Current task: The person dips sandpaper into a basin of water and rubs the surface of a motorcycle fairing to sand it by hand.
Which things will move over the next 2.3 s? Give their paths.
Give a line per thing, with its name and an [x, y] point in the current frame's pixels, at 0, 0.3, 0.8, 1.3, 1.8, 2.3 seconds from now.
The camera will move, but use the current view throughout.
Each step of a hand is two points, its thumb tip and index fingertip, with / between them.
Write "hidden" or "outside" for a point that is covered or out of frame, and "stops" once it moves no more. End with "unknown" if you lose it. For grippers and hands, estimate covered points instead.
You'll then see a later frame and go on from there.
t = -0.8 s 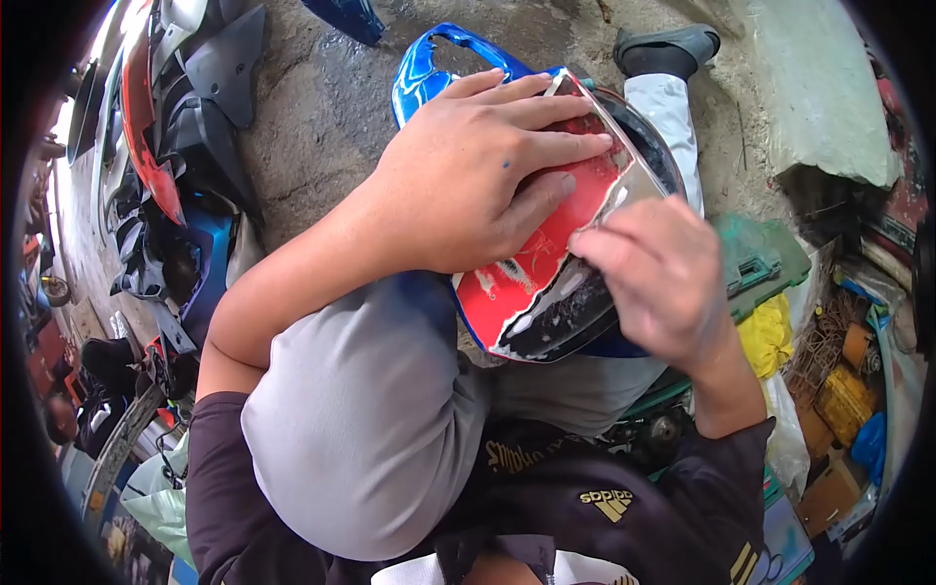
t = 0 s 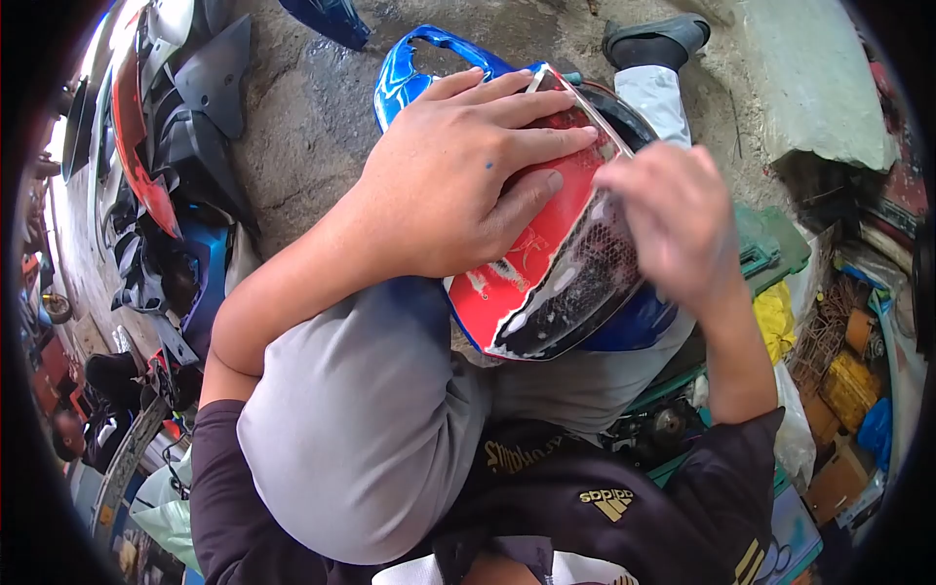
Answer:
blue and red motorcycle fairing: [544, 234] [545, 232] [543, 230] [551, 232] [561, 221] [560, 220]
small piece of sandpaper: [607, 187] [617, 168] [617, 164] [619, 178] [732, 370] [794, 396]
right hand: [620, 200]/[605, 178] [634, 187]/[622, 161] [627, 176]/[613, 144] [632, 183]/[622, 168] [730, 373]/[741, 365] [787, 402]/[799, 389]

